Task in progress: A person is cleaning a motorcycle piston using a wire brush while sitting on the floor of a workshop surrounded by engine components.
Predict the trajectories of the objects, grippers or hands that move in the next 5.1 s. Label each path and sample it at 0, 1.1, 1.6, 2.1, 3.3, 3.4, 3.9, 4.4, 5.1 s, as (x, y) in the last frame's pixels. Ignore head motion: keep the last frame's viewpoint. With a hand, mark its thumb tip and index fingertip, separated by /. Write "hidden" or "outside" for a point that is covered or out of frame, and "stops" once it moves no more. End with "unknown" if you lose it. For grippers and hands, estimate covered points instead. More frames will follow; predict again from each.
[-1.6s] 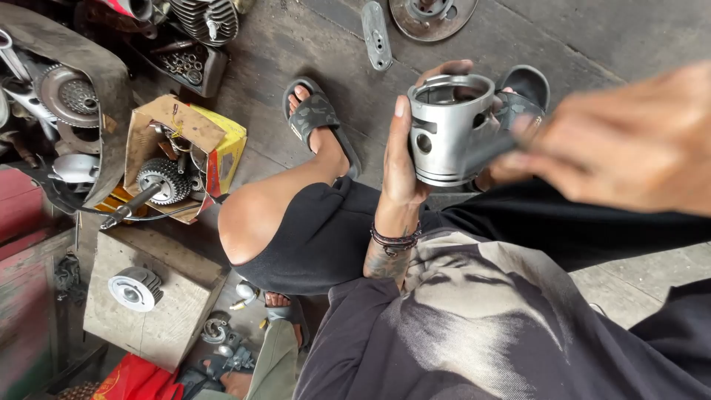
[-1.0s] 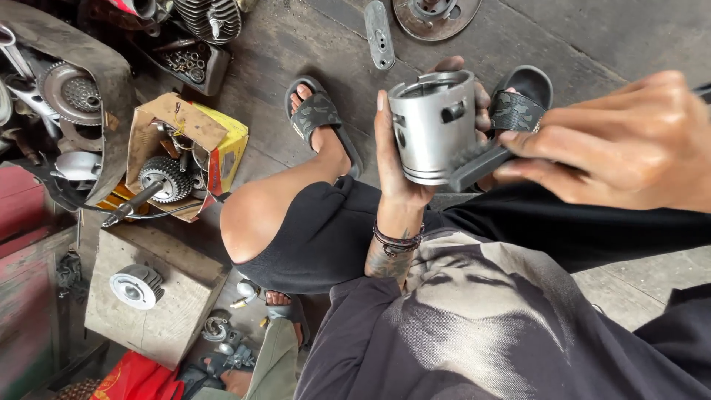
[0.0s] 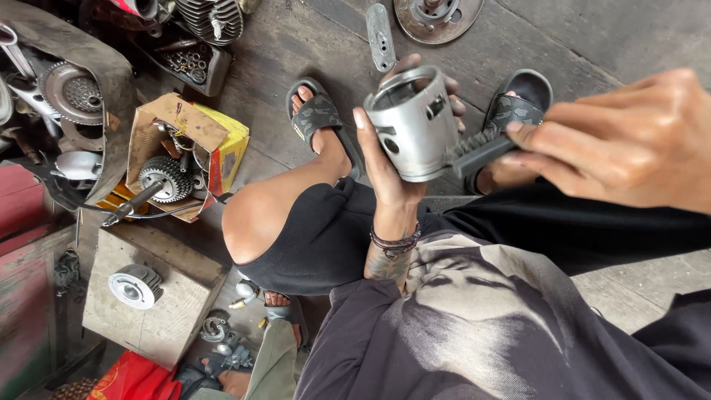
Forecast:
silver metal piston: (413, 123) (426, 122) (401, 135) (424, 130) (397, 136) (404, 137) (419, 117) (426, 119) (440, 115)
black-handled wire brush: (539, 130) (543, 137) (537, 133) (542, 144) (544, 126) (541, 136) (544, 137) (547, 101) (550, 111)
left hand: (358, 109)/(414, 59) (374, 83)/(451, 57) (356, 94)/(429, 67) (368, 97)/(453, 63) (350, 109)/(416, 68) (360, 101)/(430, 69) (372, 132)/(403, 47) (423, 132)/(424, 59) (405, 119)/(424, 59)
right hand: (524, 141)/(534, 130) (506, 158)/(516, 145) (506, 158)/(513, 143) (506, 165)/(523, 157) (513, 142)/(520, 133) (504, 160)/(522, 150) (504, 156)/(516, 140) (527, 119)/(520, 117) (521, 121)/(524, 114)

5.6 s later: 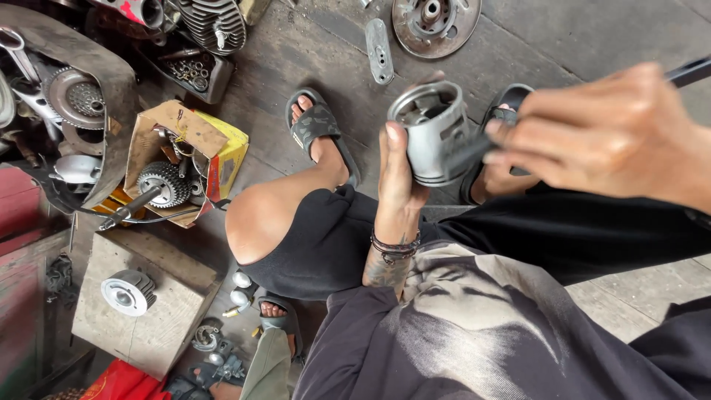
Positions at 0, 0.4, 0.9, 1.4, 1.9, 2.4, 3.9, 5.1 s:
silver metal piston: (431, 133) (432, 135) (435, 143) (445, 141) (440, 144) (439, 152) (447, 142) (456, 140)
black-handled wire brush: (535, 126) (522, 91) (539, 96) (565, 125) (546, 142) (541, 125) (547, 123) (570, 106)
left hand: (393, 127)/(425, 86) (373, 102)/(441, 72) (407, 136)/(444, 89) (410, 129)/(469, 85) (419, 141)/(466, 87) (387, 123)/(460, 103) (380, 119)/(467, 86) (405, 128)/(458, 85)
right hand: (503, 143)/(508, 131) (496, 102)/(511, 91) (499, 112)/(510, 107) (504, 162)/(513, 144) (508, 164)/(512, 147) (512, 143)/(519, 137) (523, 136)/(519, 132) (543, 114)/(567, 119)

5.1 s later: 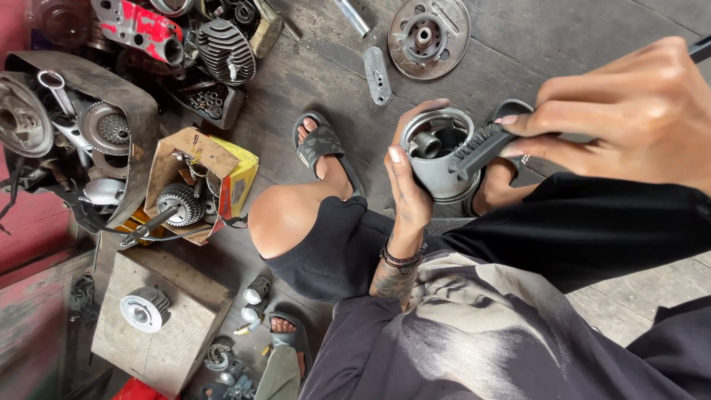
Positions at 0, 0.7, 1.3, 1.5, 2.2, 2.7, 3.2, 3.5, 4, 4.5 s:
silver metal piston: (441, 154) (441, 156) (430, 149) (437, 132) (428, 146) (416, 136) (420, 133) (443, 130) (428, 147) (434, 151)
black-handled wire brush: (544, 120) (535, 117) (524, 132) (520, 151) (522, 153) (536, 114) (539, 113) (541, 99) (527, 148) (536, 145)
left hand: (392, 145)/(441, 105) (388, 140)/(445, 104) (377, 134)/(432, 98) (429, 152)/(408, 90) (387, 127)/(429, 103) (399, 138)/(394, 96) (422, 147)/(395, 97) (412, 142)/(425, 89) (397, 138)/(434, 81) (407, 138)/(428, 105)
right hand: (521, 129)/(543, 132) (522, 120)/(547, 119) (495, 143)/(497, 131) (479, 173)/(487, 156) (484, 183)/(488, 165) (507, 135)/(509, 120) (507, 134)/(507, 128) (511, 122)/(514, 110) (491, 166)/(484, 157) (513, 146)/(490, 145)

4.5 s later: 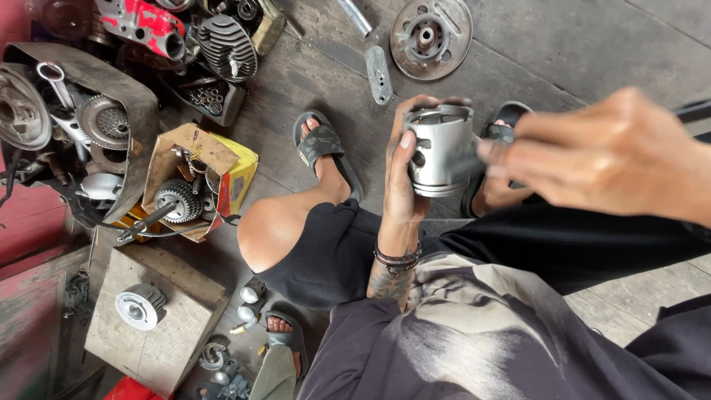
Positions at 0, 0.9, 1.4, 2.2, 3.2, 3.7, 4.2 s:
silver metal piston: (440, 150) (453, 153) (435, 121) (422, 109) (446, 144) (439, 152) (439, 165)
black-handled wire brush: (542, 147) (529, 129) (688, 21) (636, 14) (555, 70) (553, 79) (552, 85)
left hand: (413, 137)/(434, 104) (420, 139)/(449, 101) (402, 120)/(456, 78) (375, 116)/(416, 90) (411, 154)/(480, 100) (409, 156)/(452, 99) (382, 128)/(467, 115)
right hand: (518, 147)/(496, 146) (527, 122)/(523, 124) (622, 90)/(649, 75) (621, 21)/outside (580, 76)/(555, 28) (574, 90)/(559, 55) (577, 95)/(558, 63)

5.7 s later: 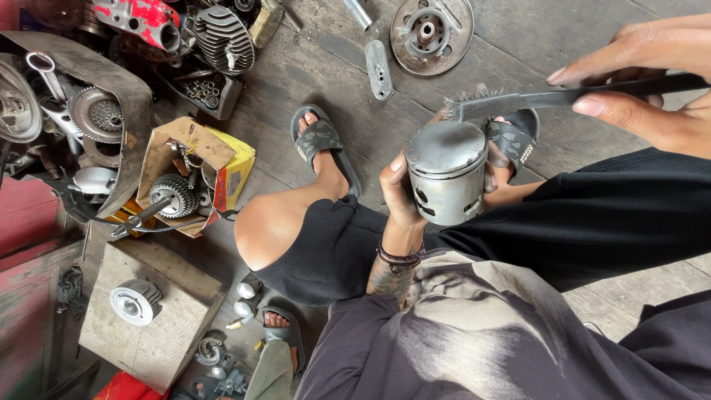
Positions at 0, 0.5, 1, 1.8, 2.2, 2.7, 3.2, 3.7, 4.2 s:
silver metal piston: (447, 172) (448, 168) (453, 157) (450, 161) (441, 163) (454, 179) (465, 182) stops
black-handled wire brush: (553, 98) (553, 113) (556, 119) (554, 120) (556, 122) (591, 84) (519, 91) (511, 105) (531, 110)
left hand: (405, 154)/(469, 94) (406, 144)/(463, 91) (425, 156)/(443, 92) (430, 165)/(439, 91) (442, 184)/(441, 97) (387, 167)/(469, 105) (395, 162)/(455, 106) (428, 181)/(463, 121) (449, 194)/(479, 92)
right hand: (582, 111)/(564, 78) (585, 123)/(560, 95) (586, 127)/(566, 105) (589, 127)/(569, 106) (590, 130)/(569, 110) (557, 169)/(569, 92) (512, 175)/(524, 95) (498, 184)/(513, 110) (514, 178)/(534, 115)

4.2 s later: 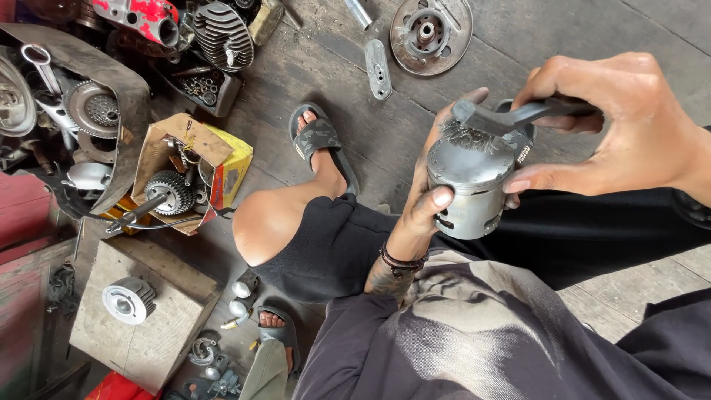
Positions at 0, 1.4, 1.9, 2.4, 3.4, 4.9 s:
silver metal piston: (470, 183) (436, 157) (436, 161) (438, 164) (443, 165) (445, 159)
black-handled wire brush: (531, 111) (538, 136) (541, 132) (540, 139) (526, 147) (538, 154)
left hand: (450, 194)/(479, 93) (418, 162)/(454, 105) (382, 146)/(457, 102) (393, 144)/(459, 108) (406, 156)/(474, 117) (443, 176)/(457, 111)
right hand: (514, 179)/(535, 117) (563, 140)/(550, 121) (565, 142)/(552, 119) (562, 142)/(549, 124) (552, 156)/(526, 157) (528, 154)/(533, 164)

